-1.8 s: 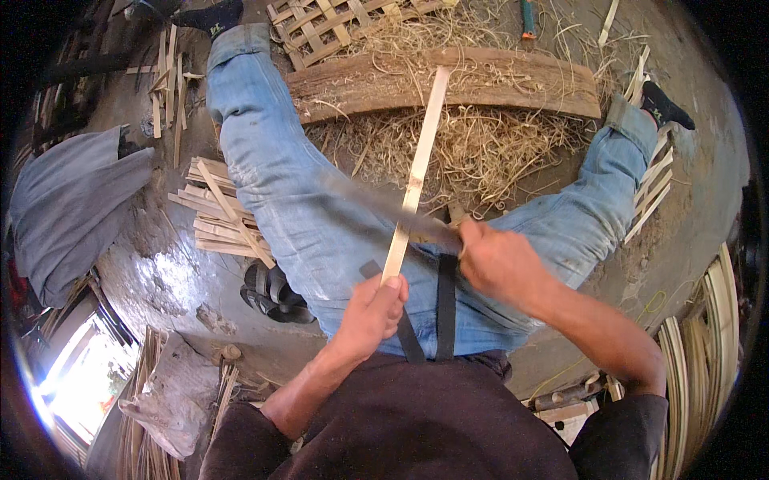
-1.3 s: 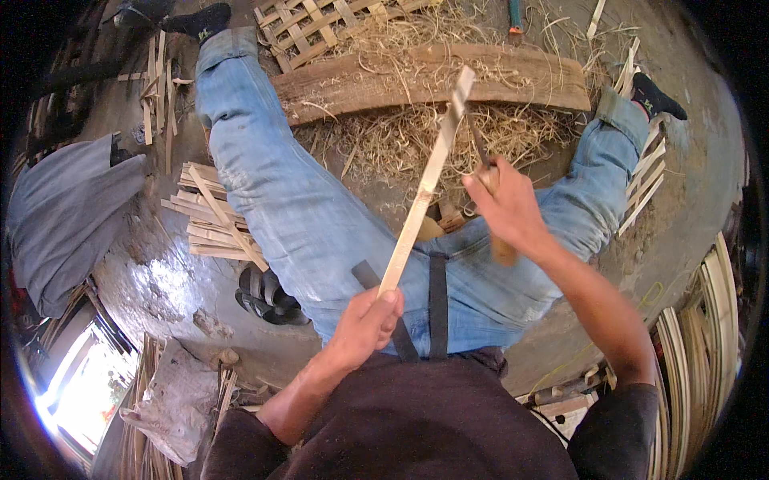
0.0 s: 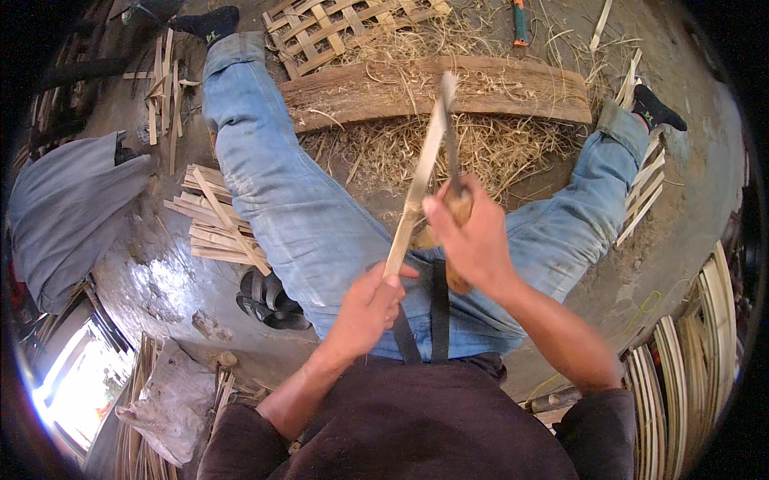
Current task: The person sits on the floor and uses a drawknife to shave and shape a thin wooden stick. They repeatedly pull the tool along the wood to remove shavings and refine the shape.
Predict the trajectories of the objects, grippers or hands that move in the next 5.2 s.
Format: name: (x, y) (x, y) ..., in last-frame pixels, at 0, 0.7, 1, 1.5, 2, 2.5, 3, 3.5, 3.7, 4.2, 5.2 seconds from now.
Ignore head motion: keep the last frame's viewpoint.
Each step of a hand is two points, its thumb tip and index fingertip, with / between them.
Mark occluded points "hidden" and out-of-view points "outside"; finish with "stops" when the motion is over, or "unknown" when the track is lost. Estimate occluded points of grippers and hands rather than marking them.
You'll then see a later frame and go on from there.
thin pale bamboo strip: (417, 192) (421, 193) (418, 200) (429, 235) (427, 217) (425, 243) (395, 253) (391, 245) (418, 260) (407, 239) (393, 240)
long knife with wooden handle: (454, 174) (420, 253) (434, 240) (489, 151) (429, 240) (452, 204) (482, 173) (421, 253) (472, 165) (437, 215) (467, 153)
left hand: (398, 273)/(411, 273) (399, 271)/(418, 273) (397, 279)/(416, 277) (407, 292)/(426, 291) (404, 282)/(421, 280) (405, 295)/(420, 297) (392, 290)/(411, 287) (392, 280)/(400, 257) (402, 290)/(422, 277) (383, 294)/(403, 292) (372, 288)/(395, 294)
right hand: (427, 209)/(443, 200) (476, 242)/(477, 231) (487, 234)/(490, 223) (454, 181)/(463, 178) (474, 260)/(476, 237) (485, 246)/(489, 232) (498, 220)/(505, 206) (471, 250)/(476, 230) (444, 207)/(452, 194) (483, 241)/(487, 230) (481, 198)/(492, 183)

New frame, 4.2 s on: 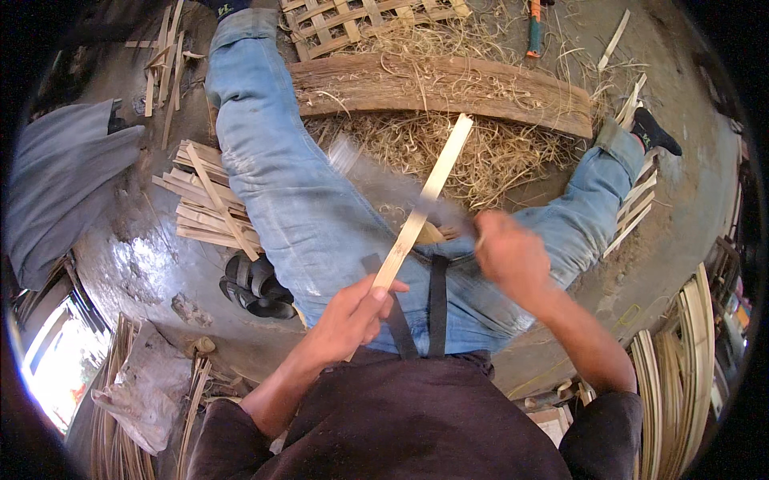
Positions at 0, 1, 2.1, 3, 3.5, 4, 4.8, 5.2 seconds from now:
thin pale bamboo strip: (410, 233) (395, 233) (324, 76) (322, 76) (328, 76) (323, 75) (315, 86) (307, 93)
long knife with wooden handle: (439, 212) (474, 155) (417, 132) (339, 131) (364, 125) (390, 127) (410, 134) (385, 139)
left hand: (383, 287)/(401, 286) (372, 280)/(393, 288) (258, 74)/(291, 87) (224, 104)/(277, 101) (226, 106)/(279, 100) (220, 99)/(272, 96) (199, 126)/(262, 113) (210, 143)/(272, 119)
right hand: (482, 241)/(486, 231) (483, 199)/(495, 185) (416, 177)/(431, 157) (369, 173)/(379, 155) (380, 163)/(390, 152) (399, 167)/(407, 157) (420, 166)/(433, 158) (393, 184)/(407, 165)

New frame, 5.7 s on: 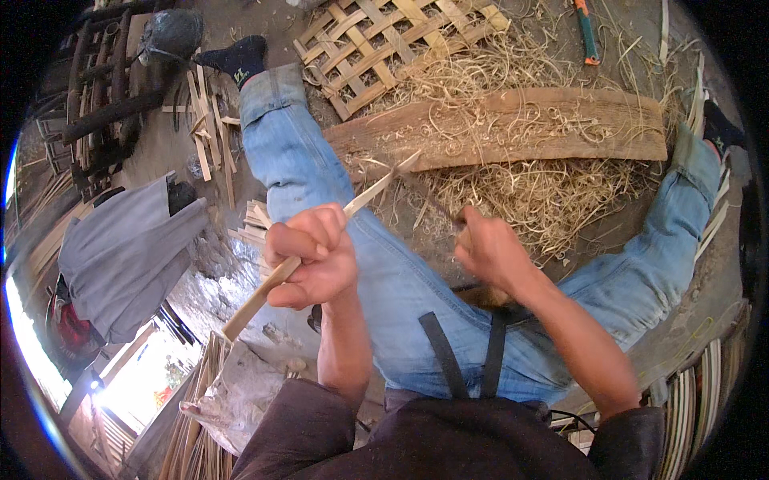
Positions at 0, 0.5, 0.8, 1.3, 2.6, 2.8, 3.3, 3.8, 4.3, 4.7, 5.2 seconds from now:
thin pale bamboo strip: (336, 218) (326, 214) (323, 213) (322, 215) (312, 230) (308, 233) (315, 236) (340, 247) (321, 236) stops
long knife with wooden handle: (437, 202) (383, 223) (386, 218) (430, 193) (435, 206) (439, 205) (383, 245) (425, 236) (448, 226) (399, 246) (434, 205)
left hand: (263, 319)/(311, 256) (246, 302)/(289, 247) (239, 299)/(281, 249) (236, 300)/(281, 253) (246, 273)/(249, 216) (218, 284)/(238, 245) (233, 347)/(274, 291) (267, 381)/(307, 316) (227, 356)/(261, 278) (232, 353)/(266, 266) (236, 356)/(268, 269)
right hand: (463, 242)/(472, 226) (400, 265)/(411, 246) (411, 258)/(420, 240) (444, 237)/(454, 221) (454, 249)/(464, 233) (457, 247)/(467, 234) (427, 282)/(433, 256) (473, 269)/(477, 245) (475, 276)/(484, 252) (422, 288)/(430, 262) (447, 238)/(455, 222)

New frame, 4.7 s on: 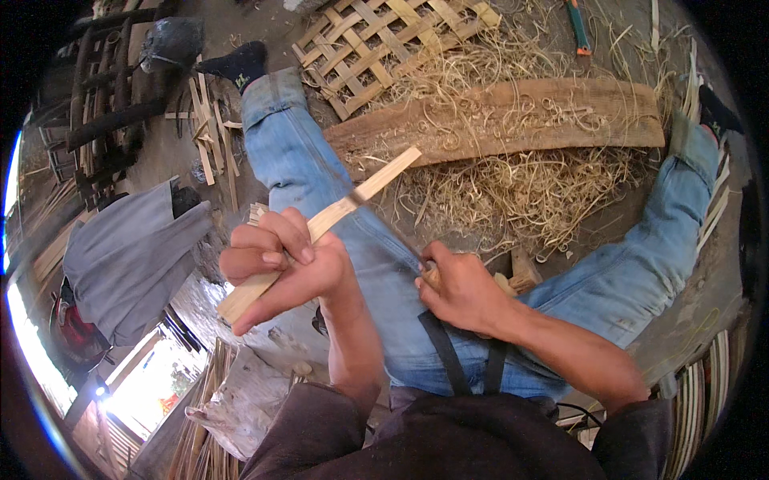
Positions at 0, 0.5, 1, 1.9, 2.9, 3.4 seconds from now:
thin pale bamboo strip: (321, 224) (320, 223) (316, 220) (307, 197) (313, 212) (321, 206)
long knife with wooden handle: (400, 240) (434, 200) (446, 191) (431, 184) (432, 176) (422, 191)
left hand: (232, 343)/(266, 257) (235, 346)/(268, 259) (228, 325)/(251, 245) (205, 291)/(230, 226) (237, 297)/(268, 242) (249, 278)/(295, 234)
right hand: (424, 281)/(431, 256) (447, 232)/(456, 216) (462, 233)/(471, 219) (446, 228)/(459, 214) (453, 215)/(458, 196) (443, 220)/(449, 206)

